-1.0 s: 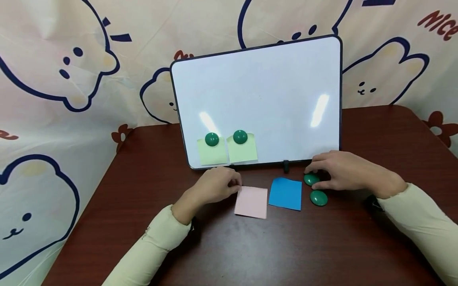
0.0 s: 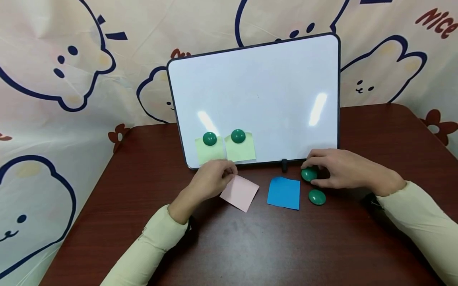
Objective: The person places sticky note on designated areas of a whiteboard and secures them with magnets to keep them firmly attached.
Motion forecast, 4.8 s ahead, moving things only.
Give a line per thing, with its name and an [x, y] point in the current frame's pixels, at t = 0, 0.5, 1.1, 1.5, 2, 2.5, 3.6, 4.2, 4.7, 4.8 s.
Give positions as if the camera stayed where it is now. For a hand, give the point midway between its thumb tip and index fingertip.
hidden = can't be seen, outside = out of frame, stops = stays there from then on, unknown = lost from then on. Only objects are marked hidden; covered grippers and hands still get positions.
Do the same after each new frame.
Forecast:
pink sticky note: [240, 193] [249, 177] [255, 159] [262, 151] [268, 146] [270, 145] hidden [270, 143] stops
round green magnet: [308, 174] [307, 175] [308, 174] [308, 175] [307, 175] [307, 175] [305, 174] [298, 175] [287, 175] [284, 175]
left hand: [229, 176] [232, 165] [237, 151] [246, 144] [251, 137] [253, 136] unknown
right hand: [303, 178] [302, 178] [302, 178] [301, 178] [301, 179] [301, 179] [300, 178] [293, 178] [280, 179] [278, 179]

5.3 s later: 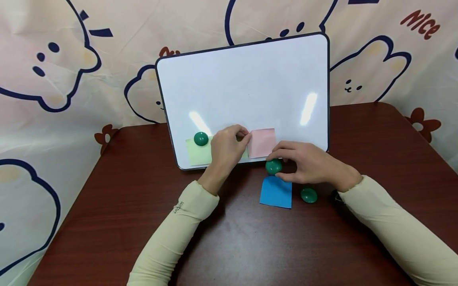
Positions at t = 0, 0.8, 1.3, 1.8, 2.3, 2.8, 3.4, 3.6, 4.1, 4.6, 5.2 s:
round green magnet: [273, 166] [268, 156] [266, 147] [264, 142] [265, 137] [262, 135] stops
right hand: [267, 170] [263, 158] [262, 150] [258, 143] [258, 140] [257, 138] [255, 136] [255, 136] [260, 142] [275, 165] [289, 188]

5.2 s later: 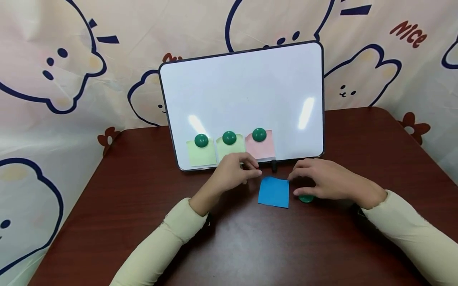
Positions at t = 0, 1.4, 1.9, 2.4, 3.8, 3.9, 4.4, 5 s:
blue sticky note: [274, 192] [271, 193] [274, 178] [273, 173] [277, 159] [279, 159] [282, 157] [288, 149]
left hand: [254, 170] [262, 179] [260, 167] [259, 163] [263, 151] [264, 151] [268, 150] [274, 142]
right hand: [286, 188] [297, 198] [297, 199] [294, 196] stops

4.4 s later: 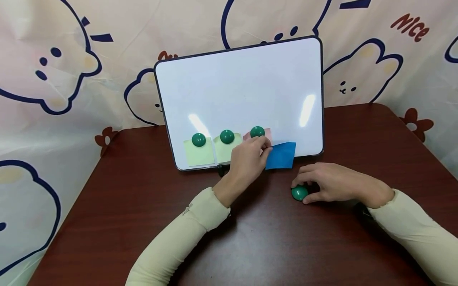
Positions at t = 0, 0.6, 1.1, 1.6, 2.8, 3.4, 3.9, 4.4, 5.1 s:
blue sticky note: [281, 156] [287, 148] [288, 143] stops
round green magnet: [300, 192] [299, 193] [300, 193] [299, 193] [299, 185] [298, 173] [295, 164] [294, 153] [292, 143]
left hand: [266, 148] [272, 140] [272, 135] stops
right hand: [293, 196] [293, 196] [293, 197] [293, 197] [292, 189] [292, 176] [289, 168] [289, 156] [286, 145]

